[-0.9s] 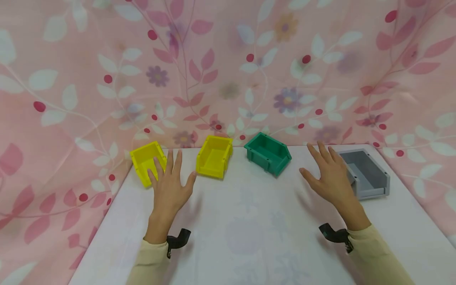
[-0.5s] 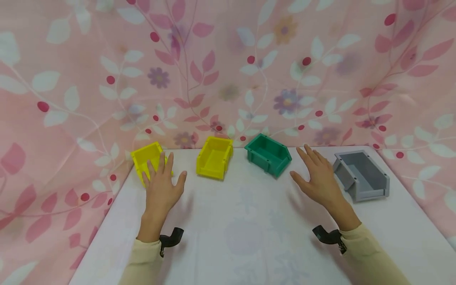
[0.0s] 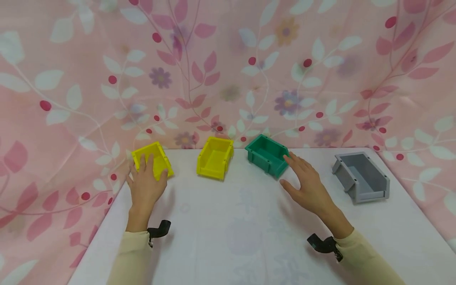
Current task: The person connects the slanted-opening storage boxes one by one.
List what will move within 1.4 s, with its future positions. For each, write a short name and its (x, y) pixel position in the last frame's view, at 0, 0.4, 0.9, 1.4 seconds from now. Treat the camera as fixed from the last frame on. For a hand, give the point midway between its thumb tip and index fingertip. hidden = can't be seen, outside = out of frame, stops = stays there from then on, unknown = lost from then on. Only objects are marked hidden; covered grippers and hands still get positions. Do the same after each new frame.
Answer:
left hand: (155, 162) (145, 161) (138, 161) (137, 165)
right hand: (282, 169) (254, 176) (223, 175) (208, 180)

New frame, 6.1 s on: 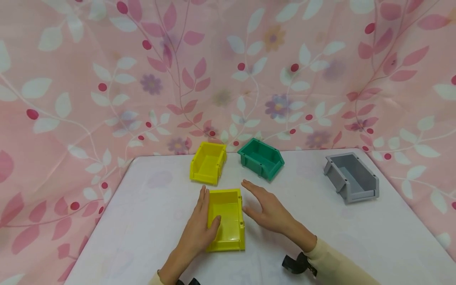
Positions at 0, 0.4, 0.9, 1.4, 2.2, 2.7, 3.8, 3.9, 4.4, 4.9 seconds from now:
yellow storage box: (208, 163) (208, 163) (208, 163) (208, 163) (208, 163) (207, 164) (210, 166) (210, 166) (215, 162) (220, 162)
right hand: (240, 196) (236, 187) (231, 174) (225, 160) (220, 154) (219, 154) (220, 161) (220, 160) (224, 155) (233, 153)

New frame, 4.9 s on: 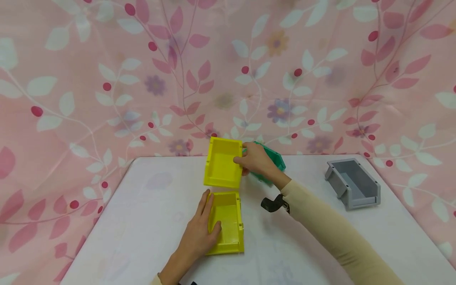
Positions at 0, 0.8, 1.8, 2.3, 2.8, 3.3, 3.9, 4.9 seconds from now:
yellow storage box: (224, 162) (242, 170) (259, 192) (261, 202) (259, 209) (258, 212) (257, 214) (257, 216)
right hand: (234, 155) (253, 160) (271, 180) (271, 188) (270, 195) (269, 197) (268, 200) (256, 188)

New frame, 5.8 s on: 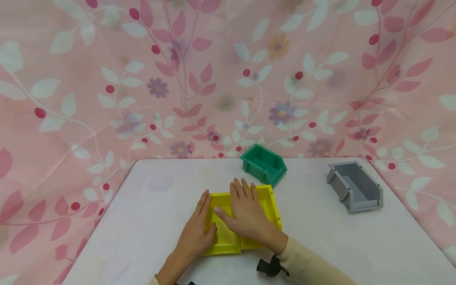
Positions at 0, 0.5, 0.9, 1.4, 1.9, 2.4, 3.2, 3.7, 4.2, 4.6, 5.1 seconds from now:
green storage box: (264, 165) (264, 165) (264, 165) (264, 165) (264, 165) (264, 165) (264, 165) (264, 167) (267, 167) (271, 163) (274, 162)

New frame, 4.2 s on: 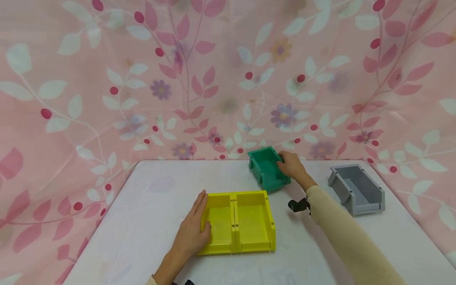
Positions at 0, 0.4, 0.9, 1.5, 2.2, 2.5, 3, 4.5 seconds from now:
green storage box: (269, 169) (274, 165) (277, 164) (284, 169) (291, 179) (292, 186) (292, 195) (292, 209)
right hand: (277, 159) (284, 155) (288, 154) (296, 160) (304, 169) (305, 177) (306, 186) (305, 200)

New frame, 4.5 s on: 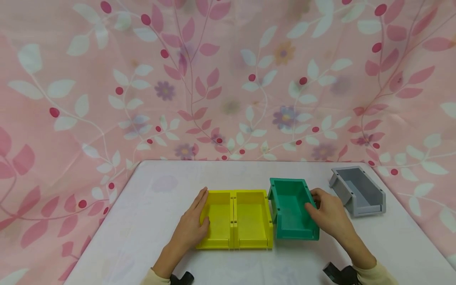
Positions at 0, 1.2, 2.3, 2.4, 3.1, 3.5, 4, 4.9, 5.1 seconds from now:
right hand: (307, 201) (306, 201) (304, 196) (303, 189) (259, 185) (257, 185) (257, 186) stops

